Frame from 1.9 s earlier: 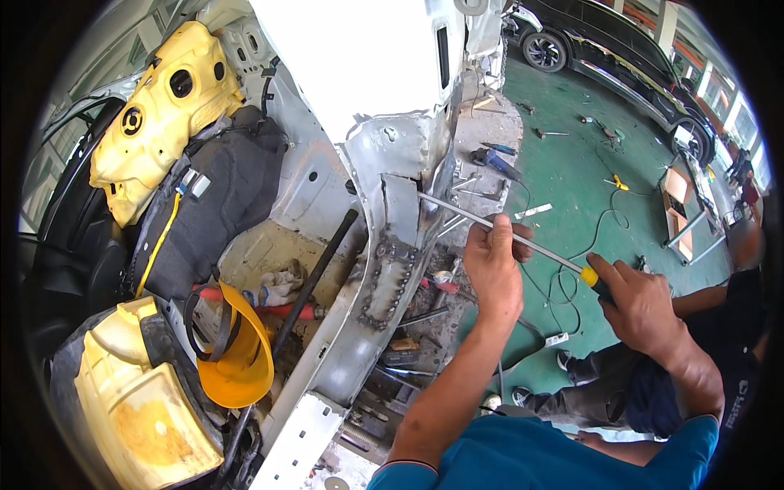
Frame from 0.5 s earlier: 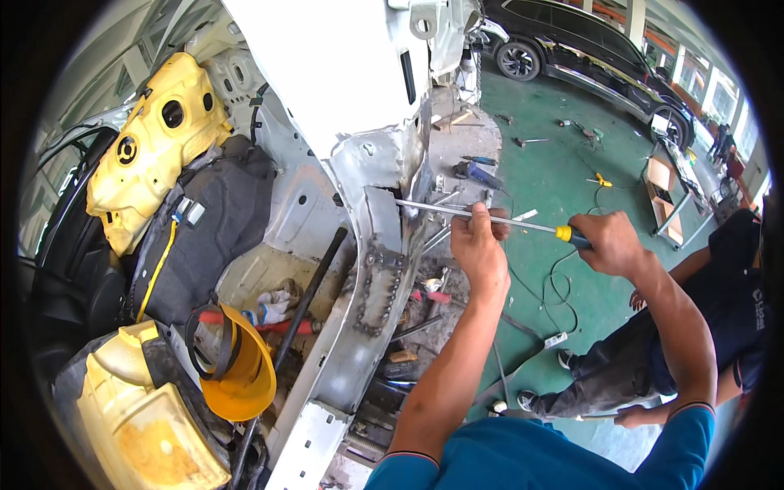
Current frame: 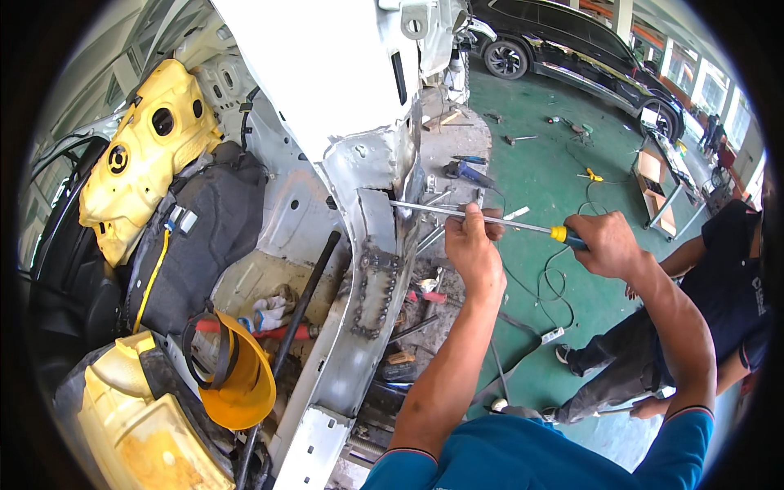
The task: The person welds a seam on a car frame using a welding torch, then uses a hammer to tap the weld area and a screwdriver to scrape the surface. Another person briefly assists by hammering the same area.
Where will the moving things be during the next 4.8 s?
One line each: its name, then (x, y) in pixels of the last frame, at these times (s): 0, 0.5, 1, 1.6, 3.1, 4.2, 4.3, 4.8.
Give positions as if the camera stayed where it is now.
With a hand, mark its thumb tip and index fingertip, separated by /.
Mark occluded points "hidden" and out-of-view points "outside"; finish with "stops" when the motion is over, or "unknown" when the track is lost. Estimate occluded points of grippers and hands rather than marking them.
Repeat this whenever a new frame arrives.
long screwdriver with yellow handle: (500, 220) (500, 225) (497, 218) (497, 221) (492, 225) (494, 229) (496, 228) (506, 236)
left hand: (468, 201)/(475, 209) (468, 204)/(476, 210) (472, 203)/(479, 206) (471, 203)/(478, 211) (472, 208)/(480, 212) (498, 244)/(479, 237) (543, 263)/(529, 231) (600, 261)/(614, 221)
right hand: (583, 245)/(572, 226) (583, 255)/(574, 232) (580, 239)/(576, 222) (582, 250)/(579, 232) (582, 252)/(579, 233) (577, 255)/(573, 232) (577, 253)/(573, 229) (627, 237)/(622, 223)

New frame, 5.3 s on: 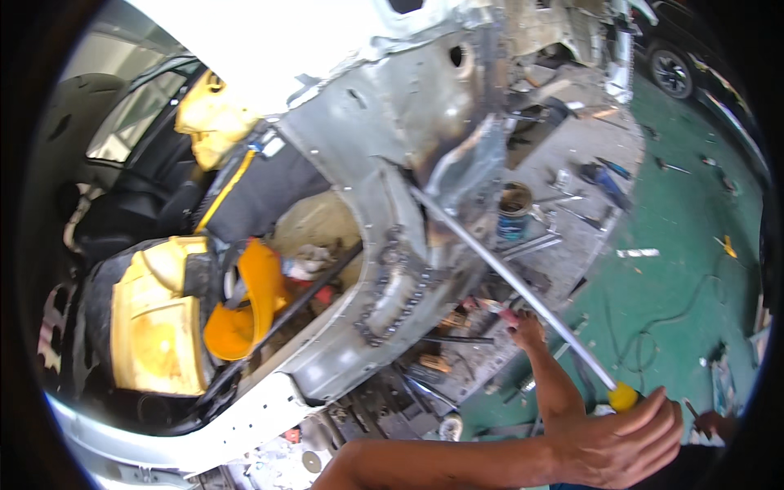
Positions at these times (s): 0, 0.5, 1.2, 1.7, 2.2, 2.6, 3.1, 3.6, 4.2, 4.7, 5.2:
long screwdriver with yellow handle: (544, 312) (550, 321) (575, 312) (594, 304) (596, 302) (597, 297) (600, 285) (604, 285) stops
black welding torch: hidden (532, 326) (586, 402) (550, 394) (500, 333) (483, 298) (484, 291) (470, 302) (460, 307) stops
left hand: (659, 450)/(671, 428) (644, 435)/(658, 412) (659, 408)/(657, 407) (681, 389)/(684, 389) (684, 386)/(685, 386) (687, 386)/(685, 385) (689, 384)/(690, 382) (689, 384)/(694, 377) (690, 387)/(695, 380) (693, 387)/(694, 386) (695, 385)/(699, 381)
right hand: (511, 329)/(522, 311) (544, 359)/(554, 350) (571, 446)/(585, 438) (549, 457)/(564, 433) (511, 418)/(518, 383) (488, 381)/(513, 340) (483, 376)/(510, 341) (467, 380)/(503, 343) (459, 387)/(495, 349) (456, 388)/(490, 351) (456, 385)/(489, 353)

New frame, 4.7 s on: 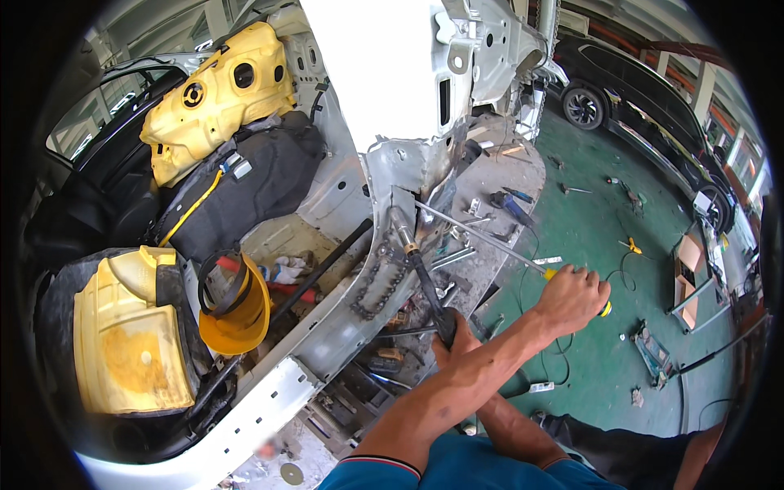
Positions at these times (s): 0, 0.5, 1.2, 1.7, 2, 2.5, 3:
left hand: (587, 297)/(587, 295) (588, 295)/(589, 291) (591, 293)/(591, 290) (592, 292)/(591, 291) (592, 292)/(592, 290) (594, 289)/(594, 288) (599, 287)/(599, 286)

